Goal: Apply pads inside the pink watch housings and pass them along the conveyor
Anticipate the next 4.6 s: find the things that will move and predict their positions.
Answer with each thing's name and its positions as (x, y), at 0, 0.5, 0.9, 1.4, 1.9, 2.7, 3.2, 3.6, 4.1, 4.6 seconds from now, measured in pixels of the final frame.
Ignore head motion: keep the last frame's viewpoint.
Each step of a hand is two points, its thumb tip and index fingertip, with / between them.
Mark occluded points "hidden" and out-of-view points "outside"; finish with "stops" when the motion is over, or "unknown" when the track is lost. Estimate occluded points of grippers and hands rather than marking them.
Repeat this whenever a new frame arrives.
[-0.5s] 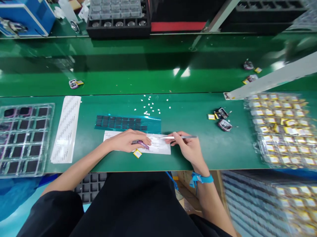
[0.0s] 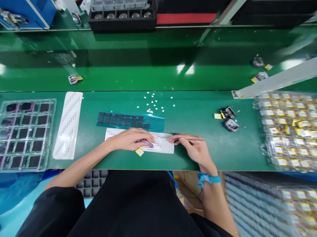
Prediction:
pink watch housing with yellow battery: (146, 142) (142, 143) (147, 134) (146, 134) (147, 134) (134, 118) (145, 130) (147, 130) (125, 107) (123, 111)
metal tweezers: (184, 139) (193, 134) (172, 126) (169, 126) (169, 127) (166, 124) (165, 126) (177, 125) (159, 121) (144, 132)
left hand: (149, 144)/(155, 145) (149, 147)/(151, 148) (148, 142)/(154, 128) (147, 141)/(154, 128) (147, 140)/(154, 126) (132, 117)/(138, 116) (141, 131)/(146, 129) (140, 131)/(148, 131) (126, 110)/(128, 112) (125, 112)/(119, 115)
right hand: (177, 137)/(170, 140) (195, 131)/(182, 130) (167, 119)/(156, 129) (163, 120)/(154, 130) (164, 120)/(154, 130) (158, 122)/(152, 124) (157, 126)/(151, 126) (165, 118)/(157, 113) (151, 116)/(143, 110) (142, 132)/(130, 126)

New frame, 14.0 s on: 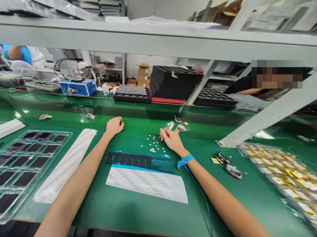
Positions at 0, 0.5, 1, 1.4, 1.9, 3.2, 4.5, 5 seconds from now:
pink watch housing with yellow battery: (182, 128) (182, 128) (182, 128) (182, 128) hidden (153, 132) (146, 157) (150, 155)
metal tweezers: (168, 129) (163, 137) (163, 137) (170, 131) (181, 129) (170, 129) hidden hidden
left hand: (123, 123)/(121, 121) (121, 121)/(120, 121) (121, 121)/(120, 120) (121, 121)/(120, 121) (121, 123)/(120, 123) (153, 135)/(152, 126) (147, 158)/(148, 155) (149, 156)/(150, 152)
right hand: (159, 128)/(160, 137) (157, 135)/(158, 146) (160, 131)/(157, 140) (169, 123)/(162, 134) (178, 122)/(170, 121) (158, 133)/(158, 131) unknown

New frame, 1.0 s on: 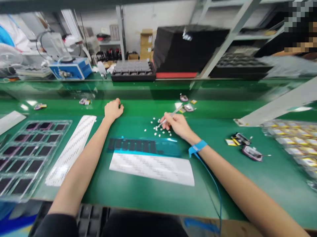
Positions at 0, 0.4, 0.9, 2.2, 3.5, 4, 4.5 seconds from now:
pink watch housing with yellow battery: (189, 108) (189, 108) hidden (158, 113) (148, 140) (152, 139) (158, 145)
metal tweezers: (170, 117) (179, 109) (193, 105) (179, 107) hidden hidden (172, 142)
left hand: (122, 103)/(120, 102) (122, 102)/(122, 102) (122, 104)/(121, 105) (158, 115)/(156, 105) (151, 140)/(152, 138) (153, 139)/(154, 134) (160, 148)/(162, 141)
right hand: (166, 110)/(162, 121) (178, 99)/(169, 113) (189, 97)/(179, 97) (163, 113)/(163, 110) unknown

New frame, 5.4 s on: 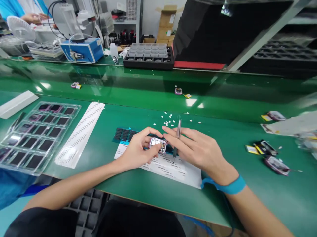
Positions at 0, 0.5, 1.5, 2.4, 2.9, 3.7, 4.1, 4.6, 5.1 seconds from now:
pink watch housing with yellow battery: (158, 145) (156, 144) (154, 148) (170, 177) (172, 176) (165, 148) (167, 151) (168, 152) (165, 154)
metal tweezers: (177, 137) (180, 145) (177, 148) (224, 165) (214, 160) (215, 142) (197, 140) (199, 142) (200, 148)
left hand: (165, 147)/(161, 138) (162, 143)/(158, 138) (159, 146)/(159, 146) (171, 177)/(182, 171) (172, 174)/(182, 164) (171, 157)/(174, 143) (171, 161)/(176, 145) (172, 162)/(176, 146) (170, 155)/(177, 150)
right hand: (178, 137)/(161, 136) (174, 146)/(161, 142) (163, 145)/(156, 143) (210, 157)/(205, 175) (203, 153)/(204, 175) (194, 138)/(186, 148) (182, 138)/(176, 150) (182, 138)/(177, 149) (182, 144)/(176, 152)

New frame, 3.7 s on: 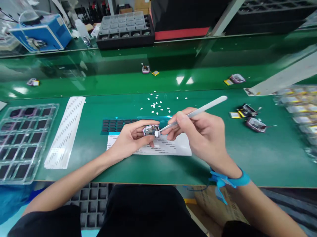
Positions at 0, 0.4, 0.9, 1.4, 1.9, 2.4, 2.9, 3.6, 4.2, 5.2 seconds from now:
pink watch housing with yellow battery: (151, 131) (154, 133) (155, 134) (153, 136) (156, 136) (158, 141) (152, 131) (138, 121) (141, 125) (144, 125)
metal tweezers: (193, 114) (178, 116) (181, 117) (181, 123) (183, 124) (183, 126) (206, 110) (185, 157) (179, 159) (180, 152)
left hand: (157, 138)/(160, 124) (158, 142)/(162, 126) (159, 143)/(162, 126) (156, 137)/(163, 130) (153, 135)/(159, 134) (153, 140)/(159, 138) (145, 130)/(157, 130) (144, 121)/(134, 125) (146, 125)/(136, 130) (151, 125)/(145, 120)
right hand: (173, 115)/(168, 127) (163, 117)/(160, 131) (164, 118)/(161, 129) (165, 123)/(160, 133) (170, 126)/(167, 133) (171, 129)/(166, 134) (179, 104)/(170, 97) (163, 140)/(156, 137) (163, 145)/(153, 143) (162, 141)/(149, 137)

